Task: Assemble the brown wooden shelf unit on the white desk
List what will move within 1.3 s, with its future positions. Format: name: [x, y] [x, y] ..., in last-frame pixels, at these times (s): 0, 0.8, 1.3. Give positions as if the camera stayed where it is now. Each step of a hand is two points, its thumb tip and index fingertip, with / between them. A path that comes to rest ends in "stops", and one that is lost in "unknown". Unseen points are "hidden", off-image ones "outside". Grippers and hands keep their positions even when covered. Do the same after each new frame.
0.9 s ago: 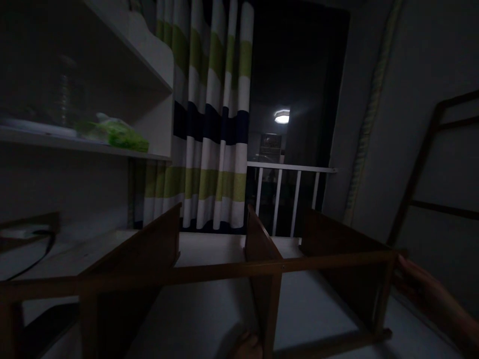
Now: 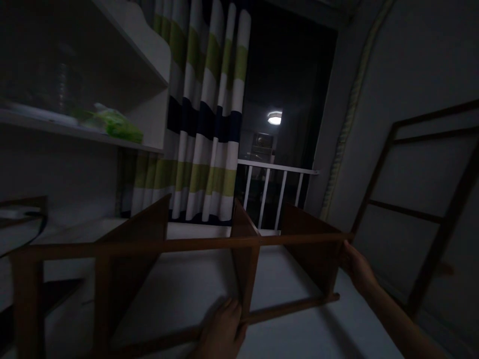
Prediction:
brown wooden shelf unit: [246, 257] [237, 289] [237, 268]
left hand: [242, 322]/[245, 316] outside [47, 357]/[22, 327]

